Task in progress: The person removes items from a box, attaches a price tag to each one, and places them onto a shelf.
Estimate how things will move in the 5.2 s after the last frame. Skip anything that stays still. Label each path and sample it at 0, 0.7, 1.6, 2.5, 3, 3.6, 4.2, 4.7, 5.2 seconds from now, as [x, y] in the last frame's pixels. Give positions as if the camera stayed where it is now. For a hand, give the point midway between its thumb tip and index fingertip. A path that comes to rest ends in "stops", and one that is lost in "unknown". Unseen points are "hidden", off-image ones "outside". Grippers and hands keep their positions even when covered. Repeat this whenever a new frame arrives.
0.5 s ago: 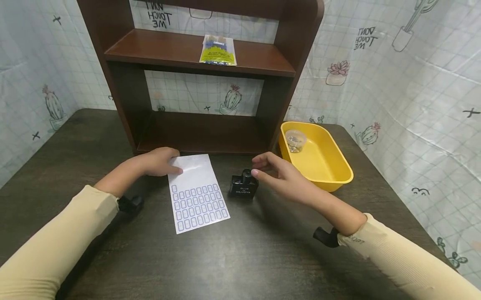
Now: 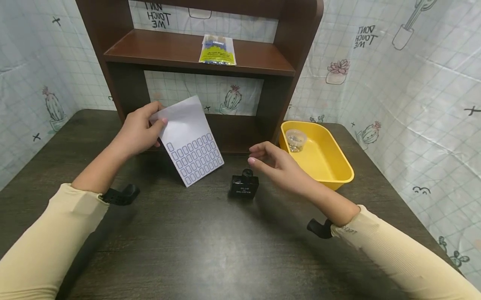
white sheet of price labels: [189, 140] [221, 121] [228, 121] [228, 125] [233, 126] [231, 125] [220, 119] [192, 153] [183, 193]
small blue-bordered price sticker: [171, 147] [207, 139] [222, 145] [229, 148] [235, 149] [233, 148] [234, 147] [249, 148] [252, 157]
left hand: [178, 120] [197, 116] [223, 136] [233, 142] [239, 146] [237, 143] [220, 131] [190, 142] [187, 179]
right hand: [258, 158] [258, 146] [271, 138] [256, 146] [247, 151] [247, 152] [249, 152] [262, 154] [265, 162]

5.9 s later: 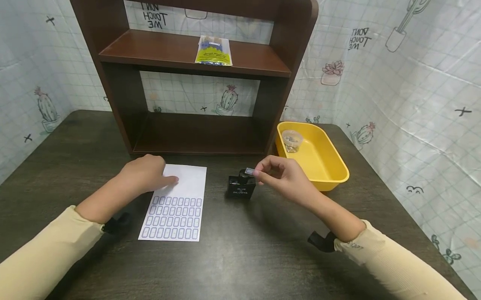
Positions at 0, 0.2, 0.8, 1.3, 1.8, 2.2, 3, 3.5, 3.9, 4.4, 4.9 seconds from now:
small blue-bordered price sticker: [250, 172] [248, 177] [246, 185] [244, 190] stops
left hand: [178, 183] [199, 175] [244, 182] [246, 187] [247, 188] [248, 187] [248, 187] [245, 187] [245, 187] [245, 187] [245, 180]
right hand: [263, 176] [261, 181] [260, 189] [258, 193] [256, 195] [255, 195] [254, 193] [260, 191] [253, 186] stops

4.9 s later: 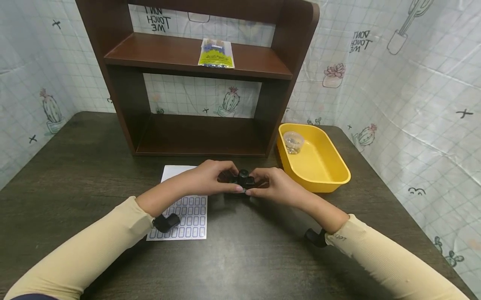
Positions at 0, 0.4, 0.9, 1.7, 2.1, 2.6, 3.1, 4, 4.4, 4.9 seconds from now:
small black perfume bottle: [241, 183] [241, 184] [241, 184] [241, 185] [236, 180] [218, 157] [200, 141] [191, 139] [189, 139] [187, 139]
small blue-bordered price sticker: [243, 190] [241, 191] [242, 191] [242, 192] [237, 186] [218, 160] [200, 146] [191, 143] [189, 143] [187, 143]
left hand: [247, 181] [204, 125] [133, 97] stops
right hand: [256, 188] [256, 187] [257, 190] [256, 191] [251, 183] [233, 156] [216, 140] [206, 138] stops

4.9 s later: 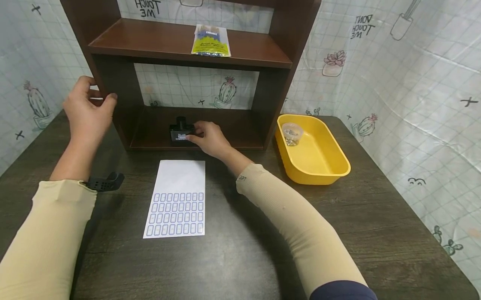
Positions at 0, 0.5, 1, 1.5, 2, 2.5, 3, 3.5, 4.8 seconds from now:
clear round container of pins: [292, 134] [292, 134] [292, 134] [292, 134] [292, 134] [292, 134] [292, 134] [292, 135] [297, 123]
right hand: [199, 131] [200, 131] [207, 135] [228, 132] [269, 134] [295, 123] [301, 115] [301, 121] [304, 119]

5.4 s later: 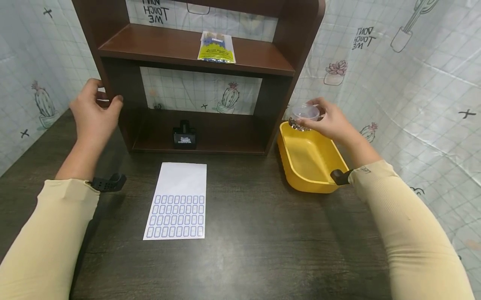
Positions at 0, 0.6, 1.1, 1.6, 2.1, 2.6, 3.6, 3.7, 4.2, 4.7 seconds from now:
white sheet of price labels: [179, 199] [179, 199] [179, 199] [179, 199] [179, 199] [179, 199] [179, 199] [179, 199] [180, 201] [184, 209]
clear round container of pins: [304, 118] [283, 132] [253, 167] [241, 184] stops
left hand: [125, 91] [125, 91] [125, 91] [125, 91] [125, 90] [126, 93] [195, 170] [204, 175] [208, 176] [202, 178]
right hand: [310, 114] [289, 130] [259, 166] [248, 183] stops

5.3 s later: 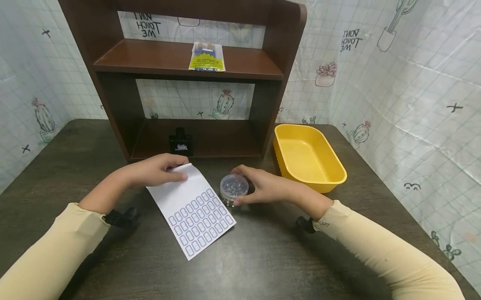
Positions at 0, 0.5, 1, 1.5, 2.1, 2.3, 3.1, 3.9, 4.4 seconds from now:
white sheet of price labels: [191, 209] [201, 164] [211, 146] [207, 149] [205, 153] [205, 154] [198, 154] [202, 157] [203, 153]
left hand: [195, 177] [192, 143] [197, 128] [206, 128] [209, 131] [209, 132] [216, 135] stops
right hand: [241, 188] [249, 153] [251, 139] [245, 141] [252, 129] [243, 131] [222, 135] [224, 133] [223, 137]

